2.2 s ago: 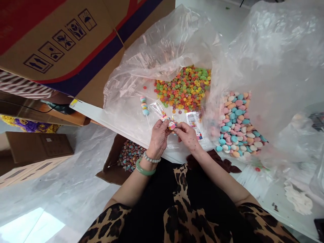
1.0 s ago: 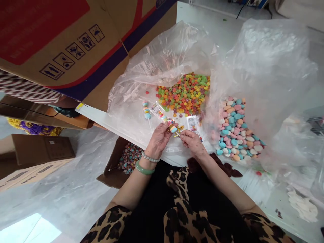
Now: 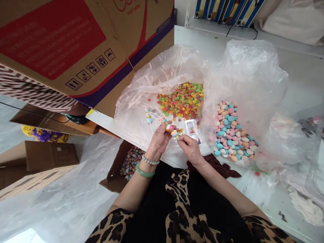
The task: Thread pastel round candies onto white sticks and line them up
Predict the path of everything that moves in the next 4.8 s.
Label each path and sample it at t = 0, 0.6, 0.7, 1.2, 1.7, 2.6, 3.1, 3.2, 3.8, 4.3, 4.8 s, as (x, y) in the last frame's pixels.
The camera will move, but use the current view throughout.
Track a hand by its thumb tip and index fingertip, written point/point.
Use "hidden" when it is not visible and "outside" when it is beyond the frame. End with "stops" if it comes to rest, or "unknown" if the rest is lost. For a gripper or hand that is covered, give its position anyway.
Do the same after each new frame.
clear printed candy wrapper: (160, 119) (162, 119) (163, 119) (165, 122) (163, 124) (160, 126) (166, 119) (161, 121) (160, 123) (156, 125) (163, 122)
left hand: (165, 121)/(171, 123) (170, 126)/(168, 128) (172, 127)/(170, 128) (173, 130)/(168, 127) (170, 131)/(170, 133) (168, 134)/(167, 137) (167, 131)/(166, 132) (161, 125)/(164, 127) (166, 126)/(170, 126) (161, 123)/(163, 126) (174, 129)/(173, 127)
right hand: (179, 141)/(179, 144) (179, 140)/(177, 143) (178, 139)/(177, 143) (179, 140)/(177, 143) (176, 142)/(175, 146) (174, 139)/(172, 141) (173, 135)/(175, 136) (172, 136)/(174, 137) (172, 136)/(177, 141) (171, 136)/(175, 141) (173, 134)/(178, 140)

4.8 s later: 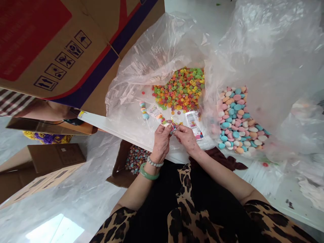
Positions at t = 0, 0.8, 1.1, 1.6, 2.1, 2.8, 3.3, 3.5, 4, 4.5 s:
pastel candy skewer: (169, 124) (169, 125) (169, 125) (172, 121) (172, 124) (170, 123) (179, 127) (179, 123) (175, 121) (175, 118)
clear printed candy wrapper: (160, 117) (161, 119) (161, 119) (168, 117) (165, 115) (157, 115) (176, 115) (180, 111) (176, 110) (174, 109)
left hand: (173, 125)/(172, 123) (171, 122)/(171, 126) (169, 121)/(168, 126) (174, 129)/(170, 125) (166, 120)/(167, 115) (171, 121)/(171, 124) (185, 133)/(181, 124) (182, 129)/(179, 123) (175, 124)/(172, 122) (176, 124)/(173, 123)
right hand: (173, 131)/(179, 136) (176, 128)/(177, 132) (174, 130)/(176, 133) (177, 126)/(179, 130) (178, 128)/(179, 131) (178, 128)/(178, 125) (184, 126)/(180, 128) (183, 126)/(181, 130) (179, 127)/(180, 128) (177, 126)/(175, 130)

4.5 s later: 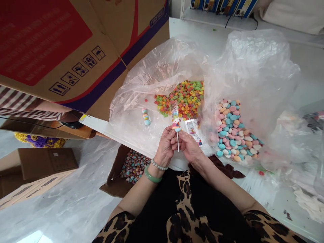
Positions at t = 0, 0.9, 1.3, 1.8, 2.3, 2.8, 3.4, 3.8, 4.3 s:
pastel candy skewer: (177, 126) (172, 132) (173, 133) (172, 131) stops
clear printed candy wrapper: (175, 117) (163, 121) (162, 123) (163, 124) (161, 124) (167, 124) (162, 124) (159, 122) (164, 121)
left hand: (177, 131)/(174, 130) (170, 124)/(176, 127) (171, 124)/(177, 128) (175, 127)/(178, 129) (173, 126)/(176, 130) (169, 125)/(173, 124) (177, 132)/(173, 128) (173, 129)/(171, 127) (165, 127)/(168, 129)
right hand: (179, 133)/(176, 136) (176, 136)/(180, 143) (177, 138)/(180, 142) (179, 133)/(179, 139) (177, 134)/(176, 138) (176, 136)/(180, 139) (177, 134)/(181, 140) (176, 137)/(178, 141) (177, 139)/(177, 142)

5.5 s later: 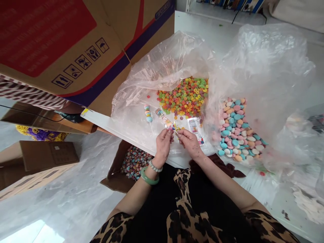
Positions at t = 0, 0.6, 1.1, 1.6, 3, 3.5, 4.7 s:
pastel candy skewer: (170, 126) (171, 128) (166, 128) (158, 127) (158, 127) (171, 128) (169, 128)
clear printed candy wrapper: (165, 119) (164, 124) (160, 125) (155, 123) (159, 123) (172, 121) (170, 123)
left hand: (172, 130)/(174, 136) (175, 130)/(176, 133) (176, 129)/(176, 126) (166, 130)/(166, 135) (157, 133)/(157, 139) (172, 133)/(168, 141) (171, 132)/(170, 137)
right hand: (178, 135)/(177, 137) (183, 137)/(179, 136) (177, 131)/(177, 133) (171, 140)/(171, 139) (180, 120)/(177, 120) (172, 131)/(172, 135) (192, 126)/(189, 127)

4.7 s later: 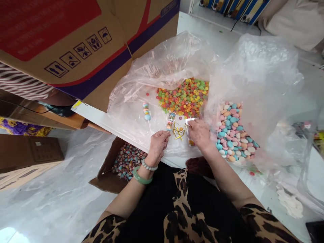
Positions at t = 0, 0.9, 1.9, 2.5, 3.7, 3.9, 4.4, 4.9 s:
pastel candy skewer: (169, 127) (176, 125) (180, 162) (176, 151) hidden hidden hidden hidden
clear printed candy wrapper: (170, 122) (178, 120) (186, 166) (177, 157) hidden hidden hidden hidden
clear printed candy wrapper: hidden hidden hidden hidden (196, 133) (204, 127) (160, 130) (134, 127)
gold twist tie: (188, 134) (172, 134) (170, 154) hidden hidden hidden hidden hidden
left hand: (170, 131)/(169, 135) (175, 133)/(172, 138) (172, 153)/(167, 155) (163, 140)/(172, 145) (180, 148)/(180, 149) (192, 143)/(190, 139) (166, 132)/(166, 134) (139, 126)/(141, 129)
right hand: (191, 126)/(188, 127) (175, 132)/(175, 136) unknown

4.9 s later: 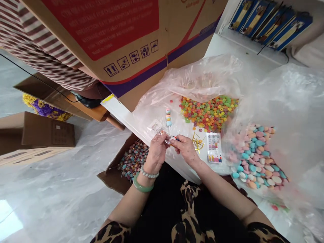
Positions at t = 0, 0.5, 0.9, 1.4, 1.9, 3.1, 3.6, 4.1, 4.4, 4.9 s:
pastel candy skewer: (168, 118) (168, 118) (168, 118) (168, 118) (168, 118) (183, 135) (186, 140) (181, 139) stops
clear printed candy wrapper: (160, 132) (166, 137) (167, 137) (169, 133) (163, 132) (156, 126) (168, 123) (169, 127) (166, 128) (176, 129)
left hand: (166, 132)/(165, 136) (164, 129)/(164, 130) (170, 128)/(167, 132) (173, 129)/(173, 132) (171, 132)/(171, 134) (155, 124)/(156, 126) (174, 127)/(174, 129) (174, 130)/(175, 130) (170, 128)/(170, 129) (183, 135)/(182, 137)
right hand: (171, 140)/(176, 146) (171, 140)/(174, 143) (172, 137)/(174, 143) (173, 136)/(178, 144) (172, 136)/(175, 143) (196, 147)/(196, 151) (199, 151)/(197, 153) (191, 149)/(190, 153) (193, 151)/(189, 153) (188, 149)/(187, 151)

